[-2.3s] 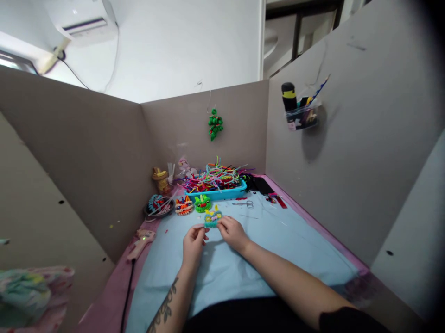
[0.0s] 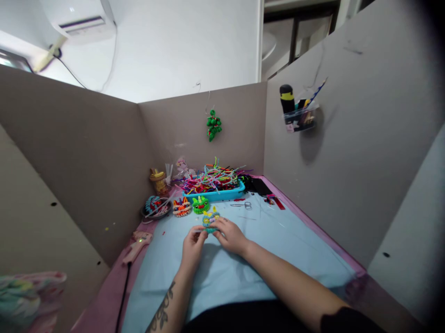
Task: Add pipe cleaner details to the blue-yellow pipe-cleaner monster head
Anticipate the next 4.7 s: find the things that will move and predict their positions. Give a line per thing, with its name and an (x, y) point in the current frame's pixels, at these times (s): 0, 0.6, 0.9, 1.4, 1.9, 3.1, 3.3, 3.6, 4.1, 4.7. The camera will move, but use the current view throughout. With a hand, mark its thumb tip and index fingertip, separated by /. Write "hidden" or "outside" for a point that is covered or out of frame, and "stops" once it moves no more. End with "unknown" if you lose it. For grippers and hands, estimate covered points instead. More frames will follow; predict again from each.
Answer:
right hand: (214, 234)/(209, 228) (212, 234)/(213, 236) (213, 231)/(212, 232) (215, 230)/(212, 232) (215, 229)/(213, 231) (213, 233)/(212, 233) (215, 231)/(214, 234) (214, 233)/(213, 232) (214, 231)/(213, 233) (214, 231)/(214, 236)

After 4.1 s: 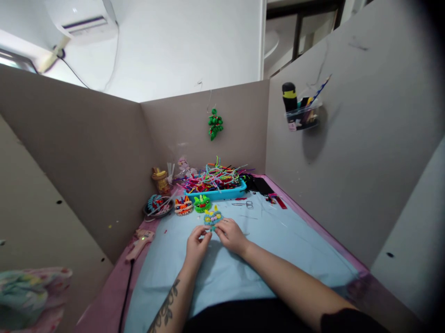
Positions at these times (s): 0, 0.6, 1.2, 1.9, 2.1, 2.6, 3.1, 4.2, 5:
left hand: (211, 233)/(211, 228) (213, 235)/(212, 229) (209, 230)/(210, 229) (196, 226)/(197, 225) (200, 226)/(199, 223) (208, 231)/(208, 227) (212, 218)/(213, 221) (213, 224)/(214, 224) (202, 218)/(203, 215)
right hand: (215, 229)/(214, 232) (215, 230)/(215, 234) (212, 232)/(211, 233) (215, 231)/(211, 223) (215, 229)/(210, 227) (212, 232)/(208, 233) (216, 223)/(216, 226) (216, 226)/(215, 233) (218, 225)/(214, 224)

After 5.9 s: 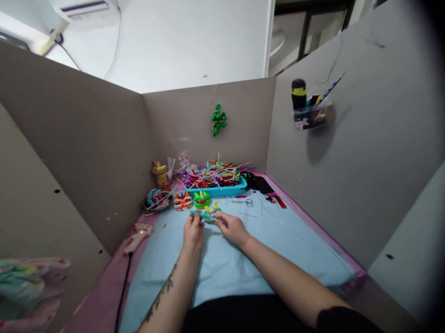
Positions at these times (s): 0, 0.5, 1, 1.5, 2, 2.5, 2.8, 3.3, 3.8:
teal pipe-cleaner strip: (204, 217) (197, 214) (179, 215) (216, 218) (218, 219) (216, 221) stops
left hand: (201, 213)/(200, 212) (207, 216)/(204, 212) (191, 212)/(189, 211) (217, 225)/(215, 227) (217, 227)/(215, 219) (212, 226)/(210, 219) (209, 223)/(209, 221) (205, 227)/(208, 223) (207, 228)/(211, 227)
right hand: (217, 223)/(215, 219) (218, 223)/(217, 225) (244, 204)/(241, 205) (237, 207)/(235, 203) (226, 216)/(223, 214) (224, 222)/(223, 220) stops

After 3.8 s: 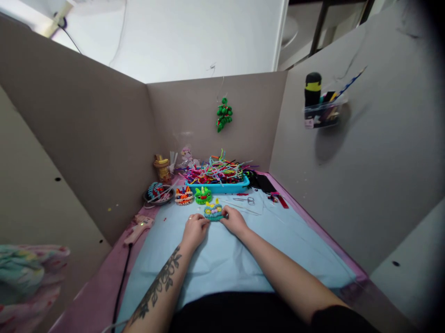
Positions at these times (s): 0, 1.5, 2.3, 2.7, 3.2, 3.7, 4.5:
teal pipe-cleaner strip: (216, 218) (227, 202) (188, 193) (168, 190) (170, 191) (170, 191) hidden
short light blue pipe cleaner: hidden hidden hidden hidden (211, 167) (211, 148) (219, 182)
left hand: (207, 224)/(211, 223) (197, 215)/(199, 212) (202, 223)/(205, 221) (202, 225)/(206, 224) unknown
right hand: (224, 219)/(222, 216) (234, 202)/(232, 201) (195, 190)/(192, 191) (173, 190)/(171, 190) (214, 168)/(210, 169) (216, 148)/(218, 151) (222, 186)/(223, 191)

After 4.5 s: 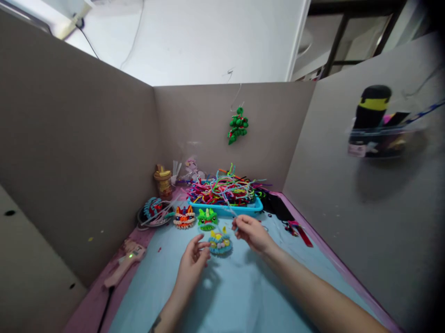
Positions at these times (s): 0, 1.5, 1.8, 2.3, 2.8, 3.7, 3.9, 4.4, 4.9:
long light blue pipe cleaner: hidden (238, 153) (238, 157) (215, 222) (212, 238) (217, 238) (221, 239) (225, 238) (226, 238)
left hand: (210, 244)/(205, 235) (221, 255)/(229, 252) (221, 253)/(228, 249) (217, 242)/(218, 236) (201, 238)/(202, 237) (190, 239)/(184, 232) (191, 237)/(187, 235) (195, 241)/(192, 239) (192, 237)/(190, 238)
right hand: (235, 219)/(236, 225) (237, 172)/(238, 172) (237, 175)/(238, 176) (228, 225)/(222, 227) (236, 241)/(228, 236) (254, 237)/(252, 239) (254, 237)/(252, 239) (261, 232)/(257, 234) (263, 236)/(259, 238)

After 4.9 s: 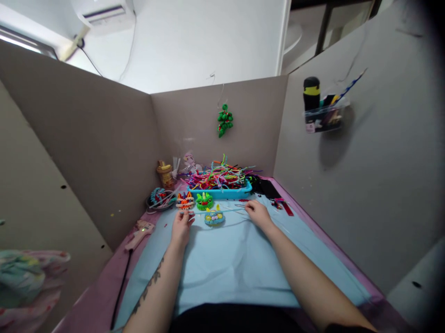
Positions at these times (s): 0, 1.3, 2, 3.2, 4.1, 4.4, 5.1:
long light blue pipe cleaner: (217, 211) (183, 240) (178, 244) (183, 238) (183, 240) (186, 237) (182, 242)
left hand: (189, 210)/(188, 213) (213, 227)/(213, 223) (213, 225)/(214, 223) (214, 222)/(215, 227) (216, 225)/(218, 229) (214, 223)/(218, 229) (217, 226)/(218, 229)
right hand: (248, 208)/(246, 211) (238, 209)/(235, 207) (222, 223)/(219, 221) (221, 226)/(212, 224) (222, 223)/(215, 222) (223, 225)/(214, 224) (222, 222)/(217, 220)

